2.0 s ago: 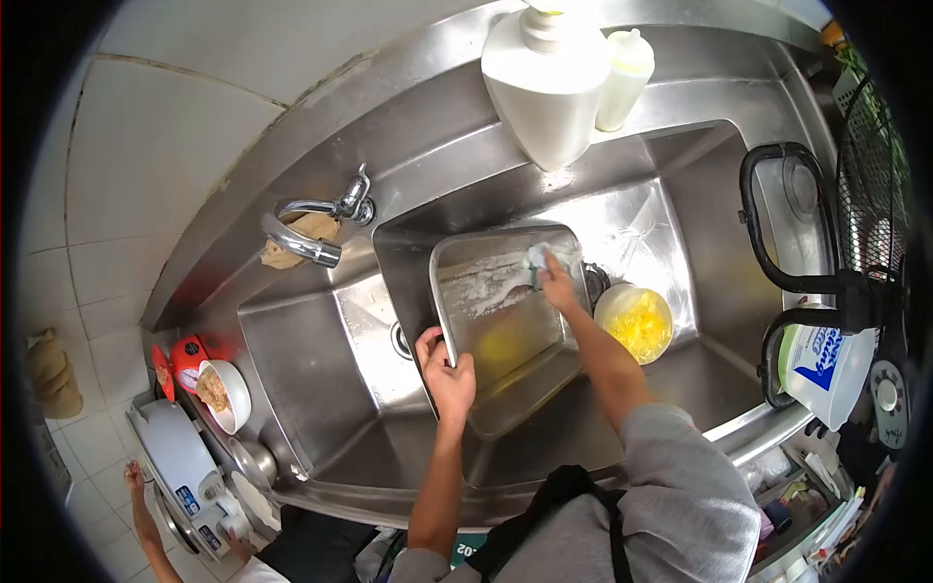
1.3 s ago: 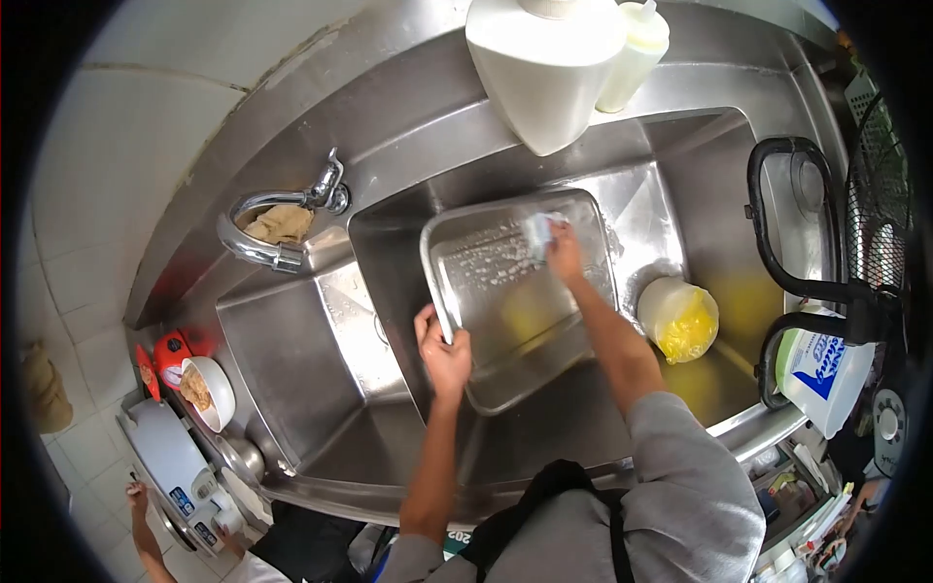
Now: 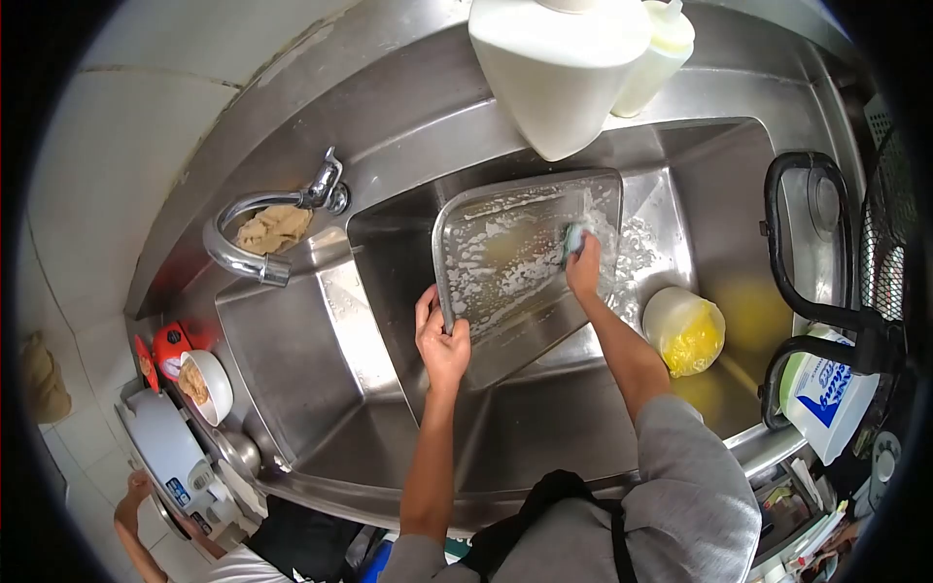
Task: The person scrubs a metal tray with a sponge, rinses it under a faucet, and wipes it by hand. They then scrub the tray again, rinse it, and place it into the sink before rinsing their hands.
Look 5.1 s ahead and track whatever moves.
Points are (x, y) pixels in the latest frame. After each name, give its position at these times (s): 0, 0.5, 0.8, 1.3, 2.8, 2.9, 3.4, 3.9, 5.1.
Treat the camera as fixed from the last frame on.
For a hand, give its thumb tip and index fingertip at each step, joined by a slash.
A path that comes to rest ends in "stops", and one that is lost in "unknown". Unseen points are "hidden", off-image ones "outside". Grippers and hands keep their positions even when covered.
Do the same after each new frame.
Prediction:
rectangular metal tray: (525, 270) (519, 282) (518, 281) (519, 275) (519, 294) (521, 294) (536, 293) (517, 283) (593, 363)
soapy blue-green sponge: (574, 239) (464, 326) (521, 345) (454, 326) (544, 329) (513, 348) (442, 283) (583, 208) (576, 414)
left hand: (456, 319)/(456, 300) (451, 321)/(448, 311) (446, 319)/(444, 304) (442, 297)/(443, 296) (453, 317)/(453, 298) (456, 311)/(455, 297) (445, 310)/(452, 300) (471, 334)/(465, 315) (551, 405)/(557, 397)
right hand: (576, 250)/(585, 226) (476, 328)/(462, 318) (531, 348)/(519, 336) (455, 332)/(454, 309) (554, 330)/(551, 317) (525, 349)/(516, 336) (455, 315)/(441, 285) (589, 218)/(583, 198) (586, 432)/(587, 398)

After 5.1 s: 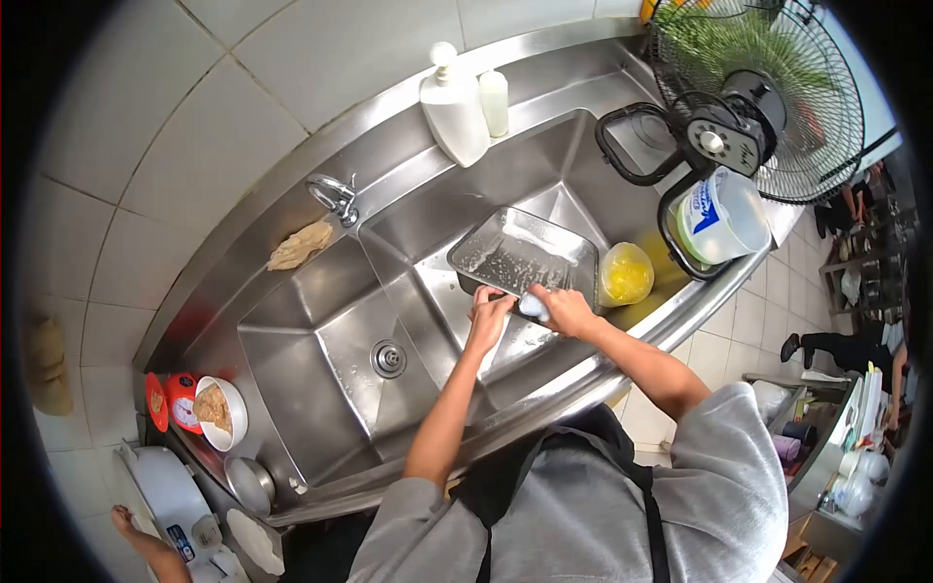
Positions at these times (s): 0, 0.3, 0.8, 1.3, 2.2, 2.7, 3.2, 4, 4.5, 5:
rectangular metal tray: (525, 259) (533, 266) (495, 241) (474, 241) (458, 288) (475, 258) (489, 265) (470, 266) (453, 257) (463, 258)
soapy blue-green sponge: (532, 305) (549, 265) (480, 256) (487, 200) (566, 290) (538, 180) (483, 155) (483, 222) (472, 262) (494, 260)
left hand: (511, 300)/(514, 299) (516, 269)/(504, 267) (468, 237)/(460, 259) (446, 240)/(443, 263) (407, 329)/(432, 324) (419, 335)/(415, 355) (434, 279)/(434, 302) (427, 273)/(439, 285) (411, 270)/(425, 275) (405, 268)/(422, 264)
right hand: (546, 319)/(533, 289) (565, 273)/(547, 251) (485, 270)/(482, 255) (489, 190)/(484, 199) (570, 265)/(556, 269) (532, 156)/(521, 165) (473, 160)/(471, 151) (485, 220)/(485, 214) (478, 260)/(474, 250) (494, 258)/(501, 248)

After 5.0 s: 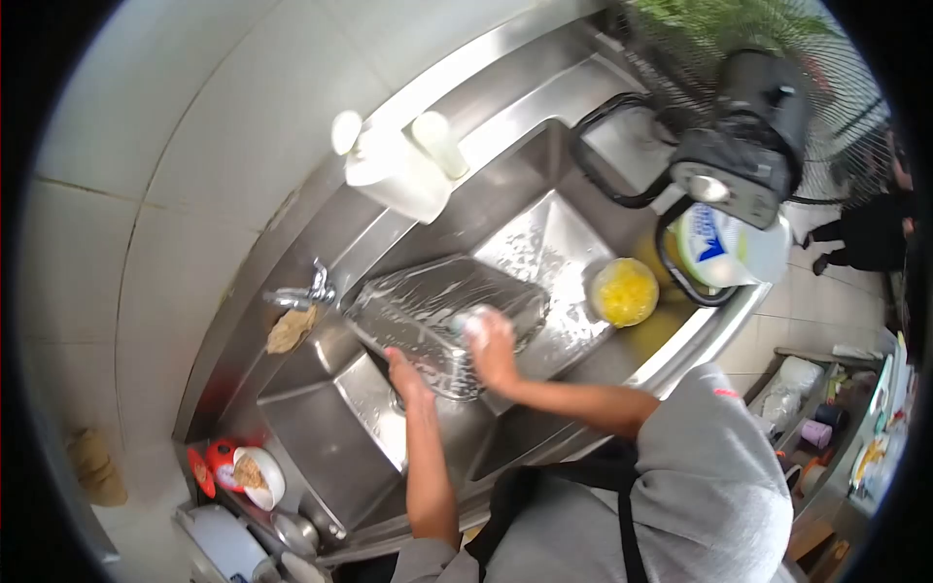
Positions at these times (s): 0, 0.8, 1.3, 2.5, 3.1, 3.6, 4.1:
rectangular metal tray: (445, 321) (426, 340) (433, 339) (438, 343) (450, 321) (456, 341) (420, 354)
soapy blue-green sponge: (472, 326) (601, 281) hidden hidden hidden hidden hidden
left hand: (386, 345)/(404, 334) (383, 350)/(404, 345) (386, 339)/(400, 342) (388, 309)/(391, 308) (393, 309)/(381, 300) (481, 359)/(453, 324) (392, 339)/(386, 314)
right hand: (471, 326)/(479, 310) (590, 280)/(587, 267) (336, 287)/(339, 280) (363, 321)/(383, 298) (426, 266)/(462, 253) (483, 330)/(485, 316) (413, 338)/(398, 323)

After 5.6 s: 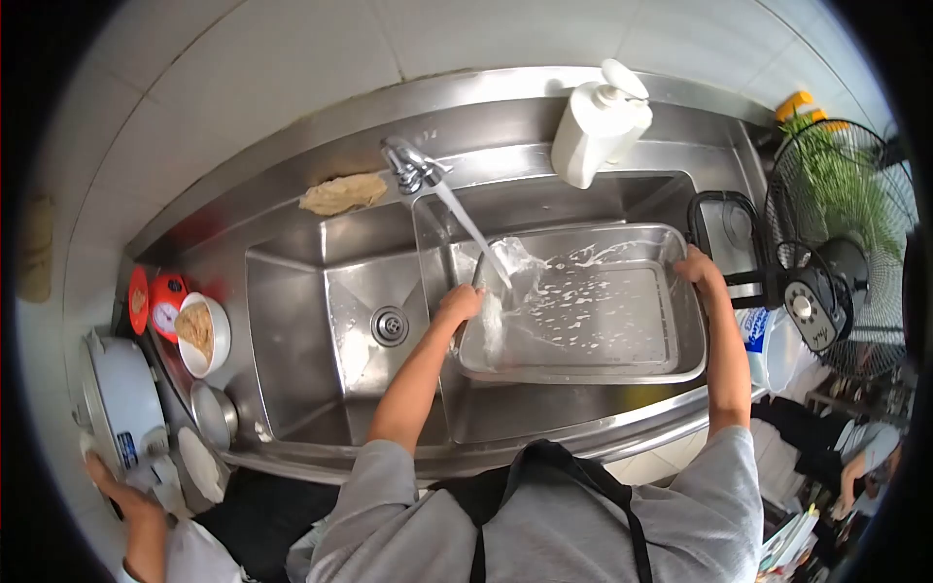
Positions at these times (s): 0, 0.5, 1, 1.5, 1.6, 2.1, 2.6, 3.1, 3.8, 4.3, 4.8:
rectangular metal tray: (580, 303) (539, 300) (565, 262) (613, 265) (611, 260) (572, 273) (514, 290) (508, 283) (527, 289) (538, 289) (535, 287)
left hand: (483, 284)/(471, 294) (456, 249)/(434, 265) (469, 239)/(462, 244) (495, 218)/(486, 216) (495, 210)/(485, 209) (502, 223)/(489, 214) (488, 269)/(487, 252) (474, 277)/(469, 260) (490, 282)/(484, 284) (492, 294)/(490, 290) (492, 284)/(488, 283)
right hand: (678, 263)/(688, 245) (623, 278)/(633, 271) (663, 260)/(667, 259) (696, 303)/(695, 302) (693, 305)/(695, 302) (648, 299)/(656, 299) (556, 266)/(561, 264) (470, 221)/(461, 234) (510, 236)/(498, 236) (497, 218)/(491, 213) (493, 243)/(479, 247)

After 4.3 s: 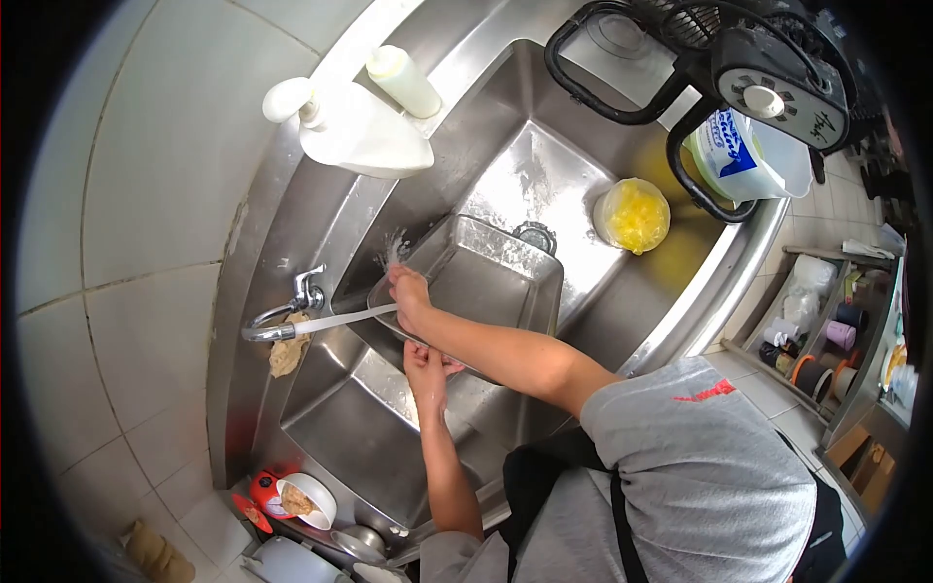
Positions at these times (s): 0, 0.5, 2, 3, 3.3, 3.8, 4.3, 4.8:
rectangular metal tray: (474, 291) (469, 293) (483, 271) (498, 256) (498, 292) (459, 312) (434, 316) (426, 323)
left hand: (436, 336)/(434, 332) (429, 329)/(426, 329) (425, 335)/(412, 306) (432, 305)/(393, 296) (426, 322)/(386, 297) (417, 358)/(402, 328) (404, 353)/(396, 325) (404, 355)/(396, 326)
right hand: (393, 261)/(389, 257) (404, 289)/(398, 302) (360, 300)/(376, 307) (484, 179)/(483, 171) (454, 269)/(431, 262) (365, 337)/(368, 335) (321, 268)/(310, 280) (312, 249)/(303, 256)

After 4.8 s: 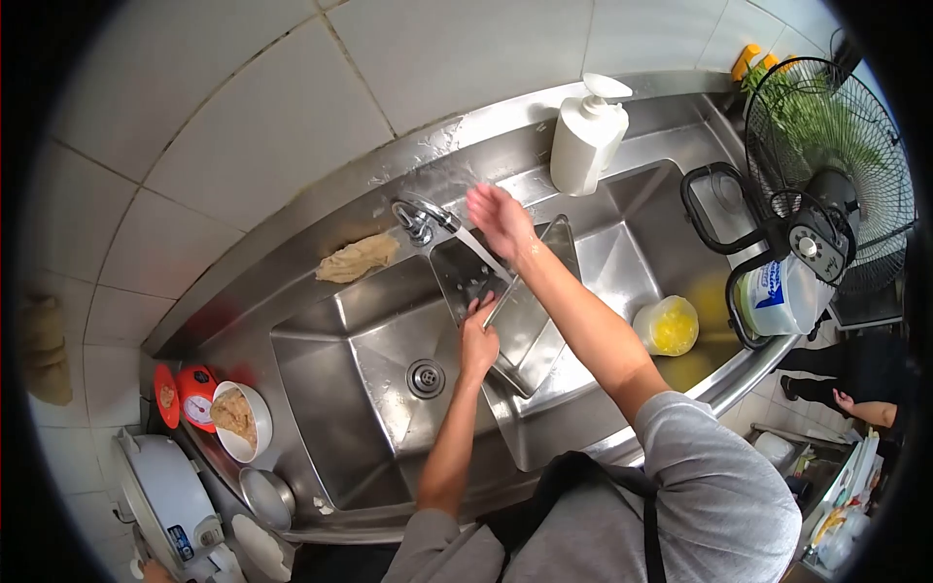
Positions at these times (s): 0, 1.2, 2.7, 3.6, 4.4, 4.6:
rectangular metal tray: (525, 306) (612, 341) (616, 344) (518, 354) (501, 318) (489, 310)
left hand: (487, 323)/(498, 295) (575, 362)/(595, 356) (477, 359)/(456, 340) (440, 369)/(429, 357) (437, 351)/(436, 337) (437, 354)/(435, 343)
right hand: (487, 189)/(471, 189) (657, 312)/(638, 291) (819, 341)/(842, 341) (722, 345)/(734, 341) (724, 344)/(737, 341) (717, 326)/(723, 321)

